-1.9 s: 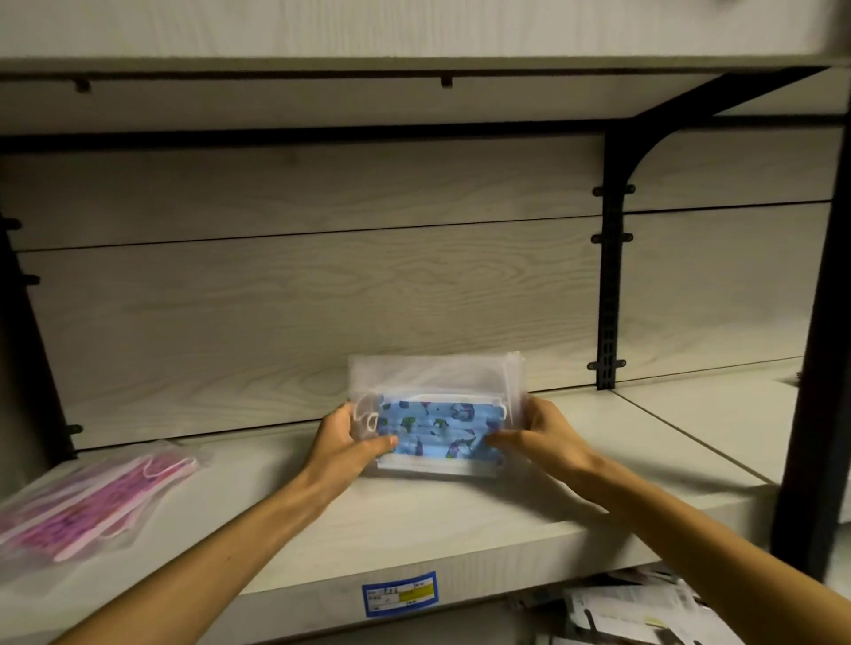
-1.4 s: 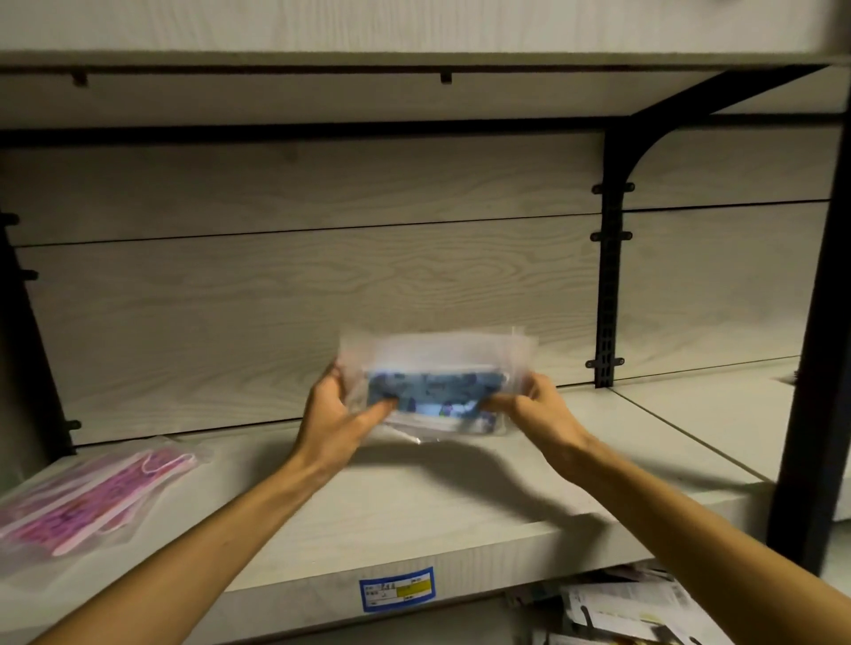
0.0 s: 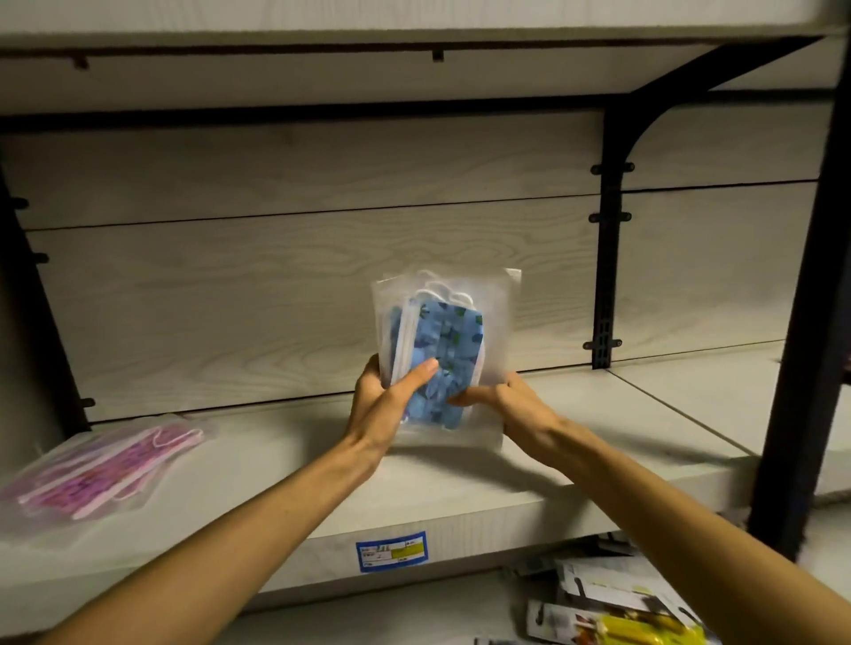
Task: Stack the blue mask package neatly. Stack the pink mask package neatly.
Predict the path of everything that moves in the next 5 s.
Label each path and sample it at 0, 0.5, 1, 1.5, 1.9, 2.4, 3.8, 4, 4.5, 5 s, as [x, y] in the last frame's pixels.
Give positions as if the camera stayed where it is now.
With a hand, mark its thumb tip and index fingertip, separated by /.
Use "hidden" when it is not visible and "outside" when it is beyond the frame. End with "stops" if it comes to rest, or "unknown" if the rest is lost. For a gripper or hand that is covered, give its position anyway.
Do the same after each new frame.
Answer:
blue patterned mask packs: [443, 356] [423, 340] [430, 363] [457, 406] [622, 344] outside [764, 389] stops
left hand: [435, 367]/[417, 355] [409, 379]/[381, 346] [404, 391]/[396, 367] [434, 418]/[431, 398] [664, 437]/[595, 350] outside [824, 390]/[749, 370] outside/[792, 375] [805, 580]/[772, 510] [379, 639]/[332, 558]
right hand: [453, 404]/[435, 377] [446, 387]/[456, 342] [450, 408]/[466, 379] [489, 432]/[494, 428] [762, 456]/[754, 411] outside outside outside [850, 614]/[787, 533] [492, 627]/[453, 523]

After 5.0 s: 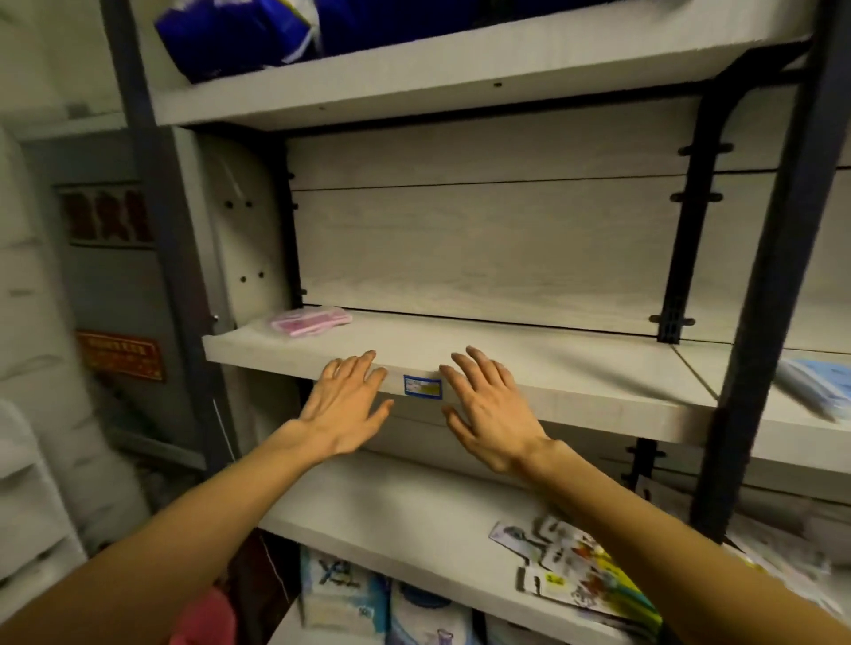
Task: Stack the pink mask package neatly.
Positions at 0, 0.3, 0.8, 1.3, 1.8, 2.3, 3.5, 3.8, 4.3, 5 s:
pink patterned mask packs: [310, 321] [310, 321] [310, 321] [312, 324] [361, 318] [410, 308] [418, 337] [417, 331] [418, 316] [412, 321]
left hand: [392, 399]/[384, 366] [344, 362]/[342, 342] [307, 309]/[295, 301] [306, 310]/[295, 307] [338, 293]/[333, 293] [392, 294]/[395, 285] [389, 294]/[399, 306] [385, 291]/[396, 307] [386, 283]/[399, 296] [395, 293]/[401, 291]
right hand: [442, 408]/[443, 362] [379, 349]/[389, 306] [346, 316]/[361, 318] [324, 305]/[325, 307] [370, 301]/[373, 300] [419, 267]/[442, 257] [446, 301]/[450, 298] [470, 286]/[470, 290] [469, 301]/[464, 298] [426, 294]/[460, 268]

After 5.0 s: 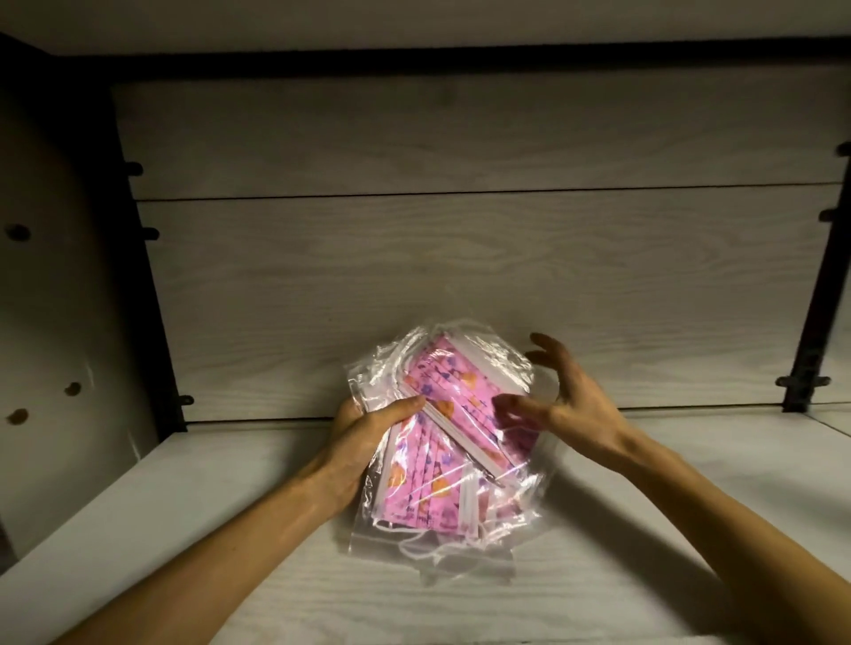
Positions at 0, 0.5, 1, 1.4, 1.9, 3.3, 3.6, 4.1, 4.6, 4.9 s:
pink patterned mask packs: [449, 446] [459, 426] [438, 406] [458, 411] [477, 406] [463, 411] [475, 411] [481, 437] [484, 425] [495, 421]
left hand: [425, 405]/[425, 393] [415, 416]/[403, 412] [398, 394]/[383, 381] [408, 397]/[407, 388] [412, 388]/[412, 384] [409, 381]/[408, 371] [399, 376]/[415, 392] [410, 397]/[437, 410] [417, 376]/[433, 392] [437, 436]/[419, 407]
right hand: [494, 402]/[526, 337] [532, 375]/[547, 380] [517, 389]/[518, 401] [533, 381]/[533, 386] [559, 378]/[562, 386] [547, 377]/[562, 391] [566, 372]/[568, 379] [531, 385]/[536, 395] [541, 367]/[549, 378] [580, 401]/[578, 406]

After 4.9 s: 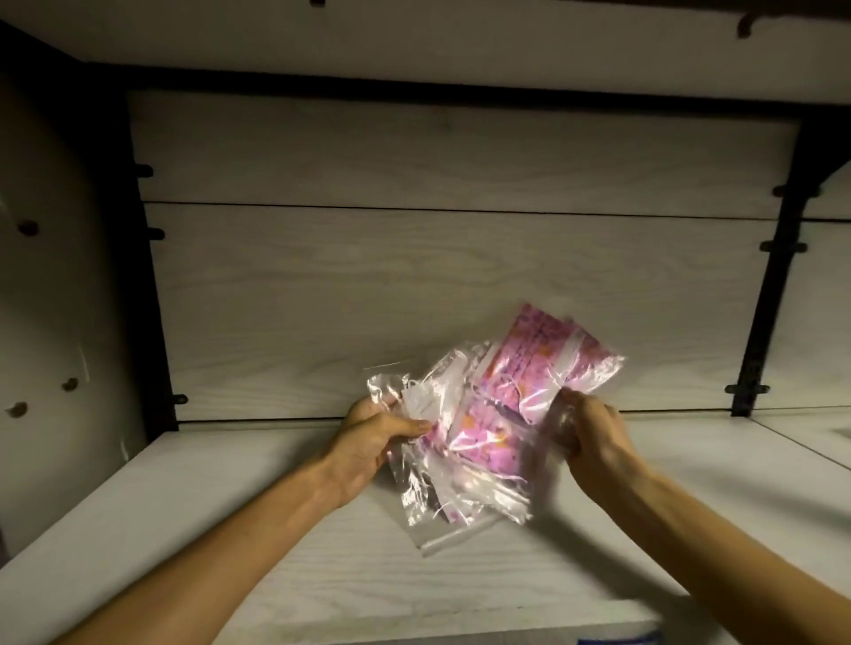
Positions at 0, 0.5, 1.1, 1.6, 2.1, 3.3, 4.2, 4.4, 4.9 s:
pink patterned mask packs: [485, 419] [501, 443] [496, 420] [453, 428] [484, 412] [486, 434] [479, 435] [478, 437] [491, 436]
left hand: [435, 431]/[415, 407] [415, 415]/[431, 418] [386, 366]/[419, 383] [449, 410]/[442, 399] [490, 405]/[466, 373] [452, 465]/[443, 448] [438, 440]/[421, 413] [438, 446]/[420, 418] [424, 448]/[425, 427]
right hand: [561, 402]/[559, 406] [540, 380]/[527, 383] [545, 381]/[559, 407] [499, 400]/[506, 403] [525, 429]/[521, 378] [545, 458]/[530, 430] [534, 435]/[522, 429] [530, 433]/[521, 428] [555, 441]/[546, 427]

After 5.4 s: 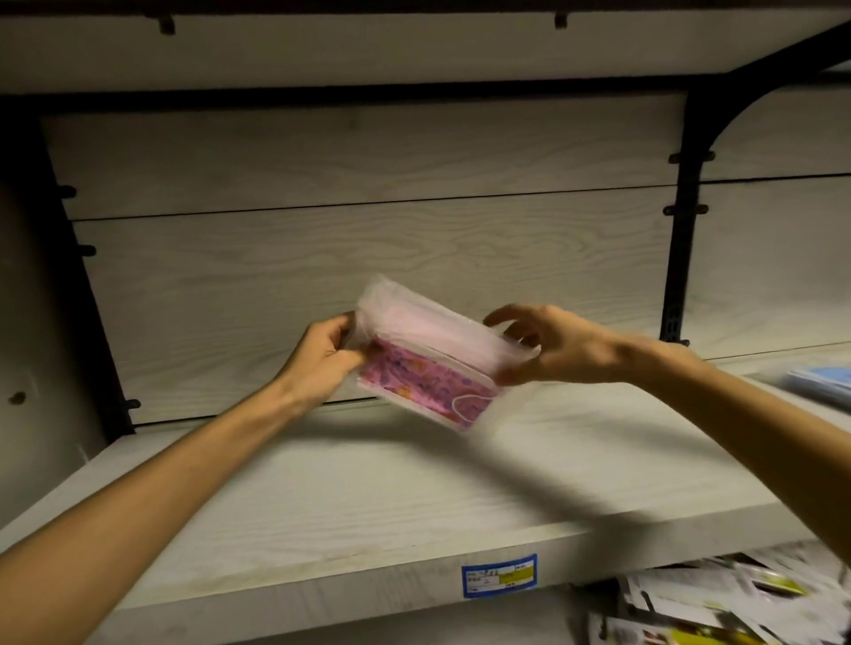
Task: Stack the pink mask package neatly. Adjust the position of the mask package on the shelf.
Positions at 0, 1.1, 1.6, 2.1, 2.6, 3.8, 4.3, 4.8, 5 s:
blue patterned mask packs: [822, 384] [822, 384] [822, 384] [822, 384] [822, 384] [822, 384] [822, 384] [822, 384] [784, 394]
pink patterned mask packs: [431, 363] [657, 394] [691, 425] [683, 425] [693, 427] [676, 435] stops
left hand: [373, 359]/[383, 335] [634, 433]/[626, 435] [689, 463]/[664, 459] [679, 468]/[655, 455] [689, 469]/[666, 459] [660, 428]/[637, 447] outside outside outside
right hand: [497, 377]/[484, 327] [724, 410]/[713, 413] [739, 468]/[731, 441] [740, 434]/[723, 440] [738, 430]/[738, 449] [728, 420]/[721, 418] outside outside outside

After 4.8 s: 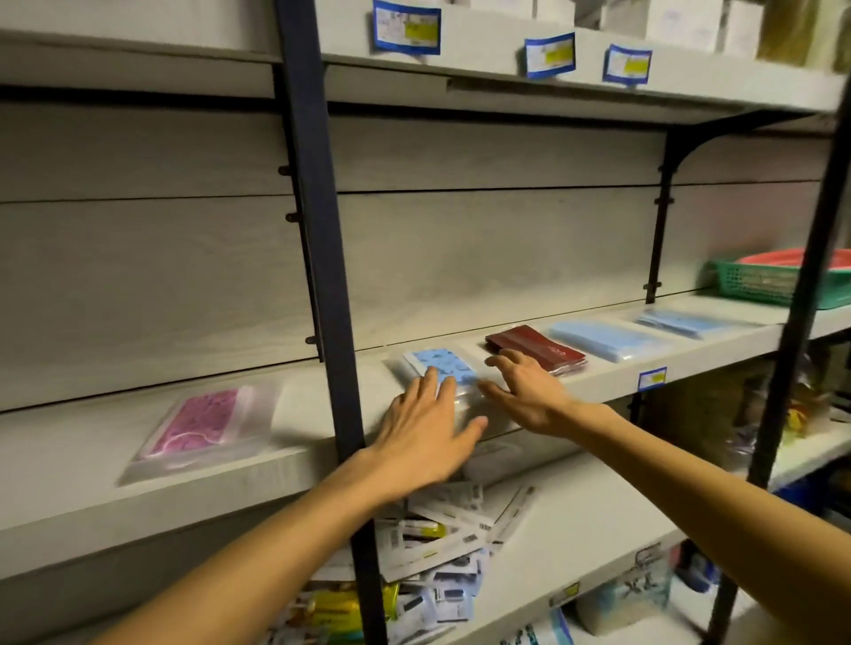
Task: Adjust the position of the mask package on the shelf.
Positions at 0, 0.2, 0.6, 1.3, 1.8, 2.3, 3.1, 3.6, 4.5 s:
blue patterned mask packs: [444, 368] [447, 368] [437, 371] [417, 377] stops
dark red mask packs: [536, 348] [536, 348] [536, 348] [536, 348] [536, 348] [529, 348] [516, 355] stops
plain light blue mask packs: [602, 339] [602, 339] [602, 339] [602, 339] [602, 339] [602, 339] [602, 339] [600, 336] [624, 334]
left hand: [484, 415]/[451, 370] [453, 377]/[415, 354] [417, 391]/[407, 380] [407, 373]/[383, 355] [441, 351]/[414, 332] [546, 369]/[536, 372] [525, 369]/[506, 361] [623, 337]/[598, 339] [718, 322]/[690, 319]
right hand: [478, 382]/[487, 359] [475, 367]/[488, 357] [469, 373]/[477, 379] [434, 370]/[433, 368] [492, 347]/[486, 335] [573, 354]/[583, 360] [560, 351]/[557, 355] [646, 331]/[651, 336] [715, 317]/[730, 320]

